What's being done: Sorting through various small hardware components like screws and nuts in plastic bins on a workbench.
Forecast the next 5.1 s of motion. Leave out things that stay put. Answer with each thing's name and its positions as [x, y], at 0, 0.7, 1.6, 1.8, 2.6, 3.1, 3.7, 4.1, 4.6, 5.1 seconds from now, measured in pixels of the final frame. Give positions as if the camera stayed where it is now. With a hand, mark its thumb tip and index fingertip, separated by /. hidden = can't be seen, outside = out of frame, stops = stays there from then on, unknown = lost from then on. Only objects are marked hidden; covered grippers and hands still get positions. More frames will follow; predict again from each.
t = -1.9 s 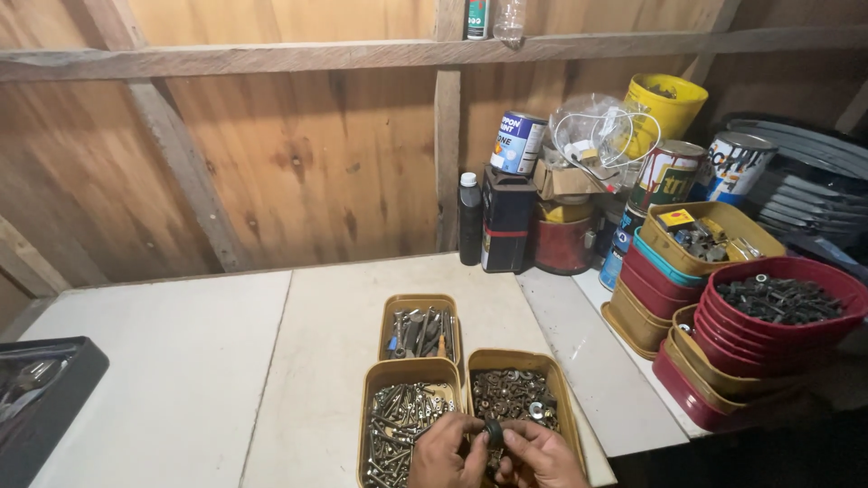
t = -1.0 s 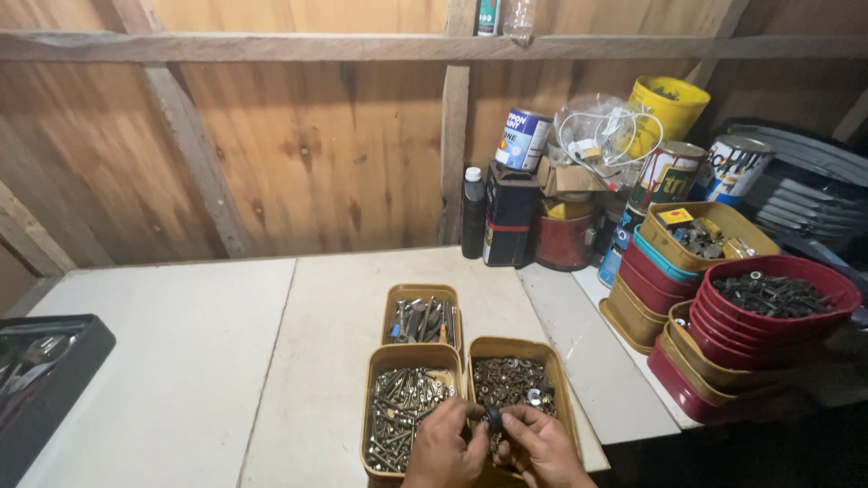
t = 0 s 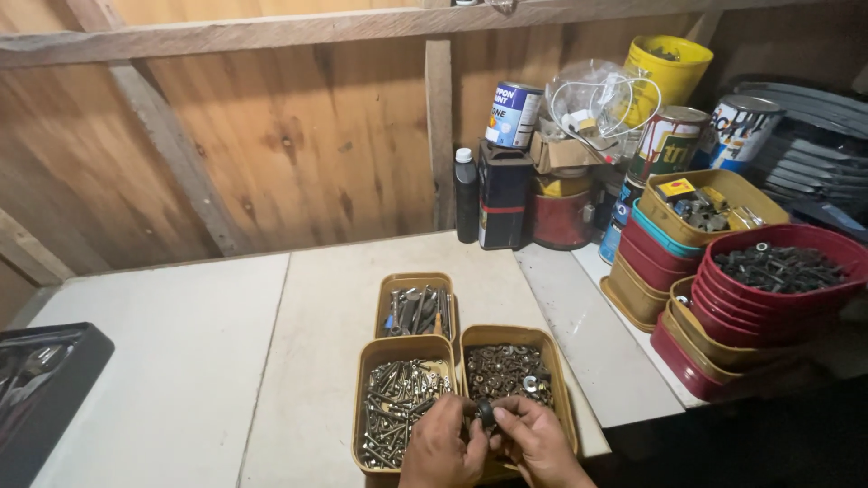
left hand: [476, 421]/[472, 417] [476, 425]/[471, 423] [482, 430]/[471, 429] [479, 429]/[468, 429] [408, 396]/[408, 392] [408, 394]/[405, 394] [406, 404]/[413, 392] [419, 402]/[416, 398] [414, 406]/[413, 389] [413, 408]/[416, 400]

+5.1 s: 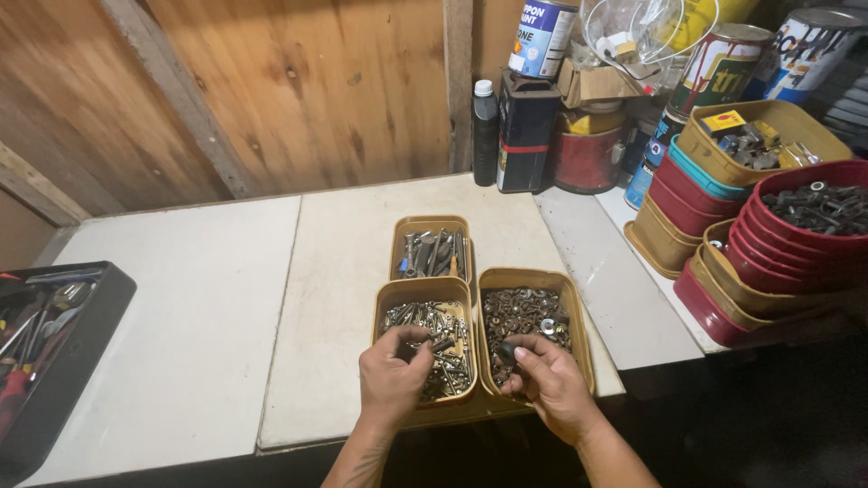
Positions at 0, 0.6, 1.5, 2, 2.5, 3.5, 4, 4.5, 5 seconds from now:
left hand: [427, 345]/[430, 337] [426, 344]/[428, 331] [410, 337]/[418, 327] [429, 343]/[435, 334] [439, 391]/[437, 378] [426, 333]/[431, 325] [436, 353]/[440, 342] [489, 369]/[498, 367] [482, 361]/[487, 350]

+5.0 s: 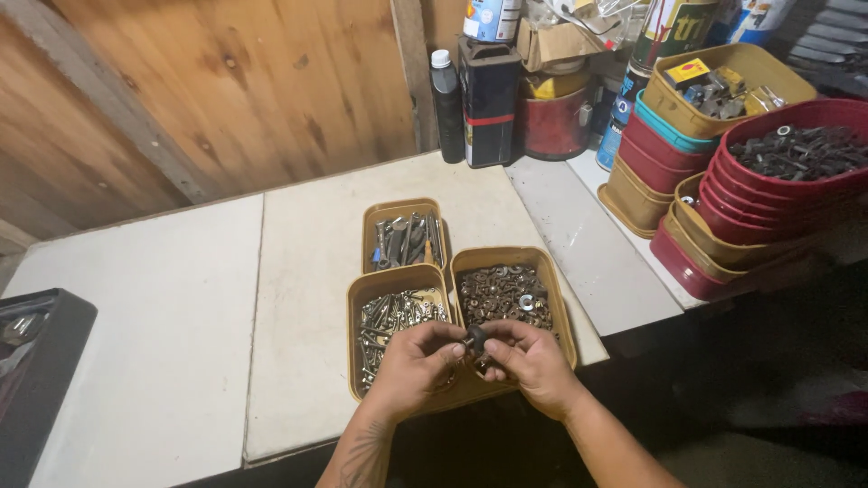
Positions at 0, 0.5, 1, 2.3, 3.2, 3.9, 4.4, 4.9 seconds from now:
small black round part: [475, 339] [474, 340] [469, 340] [371, 362] hidden hidden [387, 349] [423, 342]
tan bin of rusty nuts: [507, 301] [507, 301] [507, 301] [512, 305] [548, 161] [552, 156] stops
left hand: [462, 348]/[467, 337] [463, 342]/[471, 335] [464, 355]/[462, 345] [391, 360]/[381, 345] unknown
right hand: [488, 346]/[480, 331] [484, 347]/[483, 343] [482, 348]/[473, 342] [515, 371]/[508, 345] [479, 183]/[502, 151] [521, 202]/[521, 177] [508, 186]/[510, 162] [440, 355]/[455, 300]

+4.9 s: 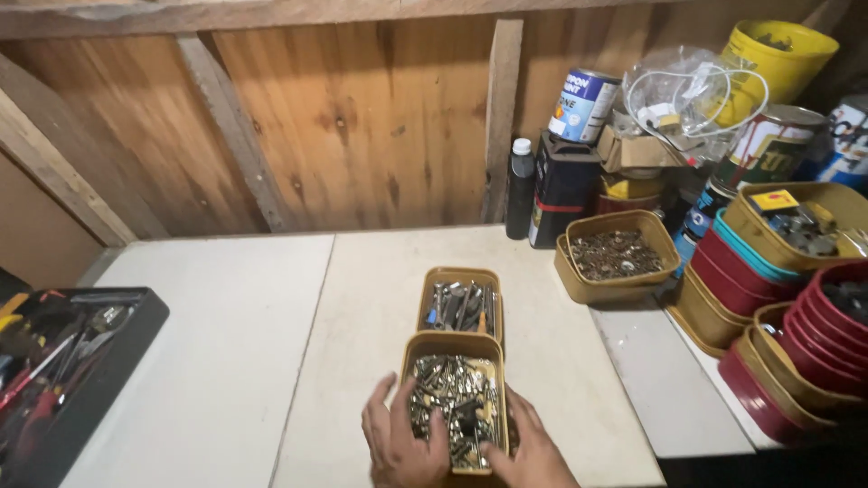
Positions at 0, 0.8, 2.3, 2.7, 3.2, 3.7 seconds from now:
tan bin of silver screws: [454, 404] [505, 406] [668, 321] stops
tan bin of wrenches and tools: [460, 306] [460, 306] [460, 306] [472, 341] [482, 413] [491, 415]
left hand: [436, 411]/[410, 379] [473, 443]/[429, 401] [574, 357]/[568, 324] [503, 418]/[498, 370] [497, 477]/[486, 464] [481, 443]/[460, 440]
right hand: [484, 440]/[506, 383] [492, 461]/[489, 432] [660, 396]/[676, 349] outside outside/[512, 447] [536, 443]/[532, 428]

